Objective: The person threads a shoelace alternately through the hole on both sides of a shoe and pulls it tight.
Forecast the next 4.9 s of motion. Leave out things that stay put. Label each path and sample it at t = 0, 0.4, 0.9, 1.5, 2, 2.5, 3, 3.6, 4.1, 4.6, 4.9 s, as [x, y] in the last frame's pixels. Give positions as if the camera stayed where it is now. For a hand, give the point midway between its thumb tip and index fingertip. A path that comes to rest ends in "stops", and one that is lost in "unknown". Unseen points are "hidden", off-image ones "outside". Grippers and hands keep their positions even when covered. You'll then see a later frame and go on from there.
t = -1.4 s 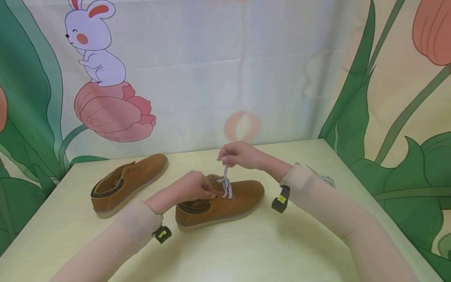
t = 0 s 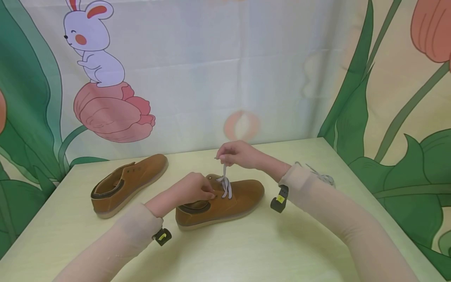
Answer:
right hand: [216, 157] [216, 158] [215, 159] [215, 159] [215, 168] [216, 177] [217, 167] [214, 160] [214, 174] [214, 180] [214, 183]

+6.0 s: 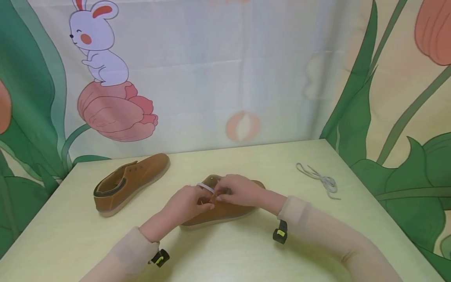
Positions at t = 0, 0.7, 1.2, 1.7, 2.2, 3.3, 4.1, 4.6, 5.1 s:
light gray shoelace: [210, 190] [225, 187] [223, 190] [222, 190] [222, 190] [220, 189] [224, 190] [225, 190] [223, 196]
left hand: [209, 198] [208, 198] [196, 177] [193, 181] [197, 167] [198, 171] [205, 178] stops
right hand: [212, 191] [216, 165] [227, 219] [227, 202] [209, 163] [198, 156] [217, 155] [220, 175] [215, 180]

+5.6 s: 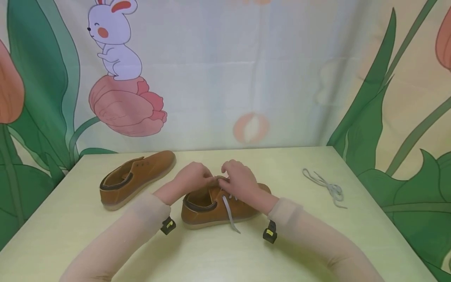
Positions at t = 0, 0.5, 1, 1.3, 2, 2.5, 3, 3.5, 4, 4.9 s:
brown leather shoe: [225, 204] [226, 204] [226, 204] [226, 204] [227, 204] [227, 204] [236, 193] [252, 175] [270, 162] [281, 156]
light gray shoelace: [228, 198] [229, 191] [229, 188] [228, 188] [229, 190] [229, 191] [240, 180] [255, 165] [274, 153] [285, 146]
left hand: [210, 179] [209, 179] [210, 178] [209, 177] [195, 196] [192, 200] [205, 190] [224, 173] [245, 159] [255, 149]
right hand: [217, 174] [213, 170] [217, 139] [222, 129] [257, 165] [280, 197] [296, 220] [295, 229] [294, 234] [290, 230]

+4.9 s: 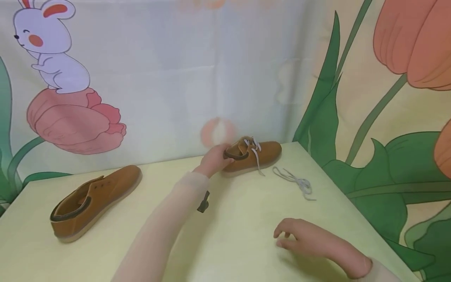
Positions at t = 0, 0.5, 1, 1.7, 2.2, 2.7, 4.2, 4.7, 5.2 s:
brown leather shoe: [95, 201] [95, 201] [99, 199] [99, 200] [112, 206] [137, 208] [200, 211] stops
left hand: [225, 153] [162, 175] [98, 192] [103, 197] [114, 205] [134, 213] [189, 213] [193, 207] [192, 205]
right hand: [264, 231] [250, 224] [244, 224] [243, 222] [243, 222] [244, 222] [273, 152] unknown

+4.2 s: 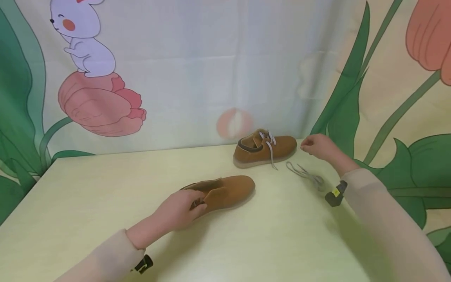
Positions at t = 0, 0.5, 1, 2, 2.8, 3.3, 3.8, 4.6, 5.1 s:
light gray shoelace: [310, 177] [308, 176] [306, 175] [276, 201] [287, 184] [285, 185] [281, 177] [235, 203] [232, 196]
left hand: [202, 200] [206, 195] [205, 193] [203, 192] [204, 194] [203, 196] [202, 197] [203, 191] [199, 176]

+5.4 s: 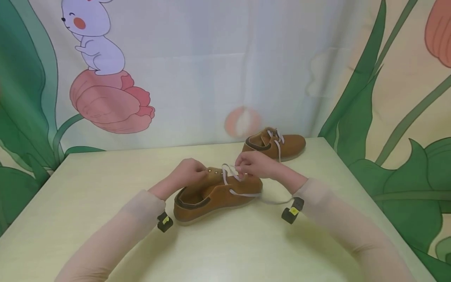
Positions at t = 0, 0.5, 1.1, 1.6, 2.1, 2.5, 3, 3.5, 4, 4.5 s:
right hand: [231, 167] [239, 151] [222, 173] [216, 171] [220, 154] [240, 113] [255, 94] [246, 107] [231, 122] [226, 129]

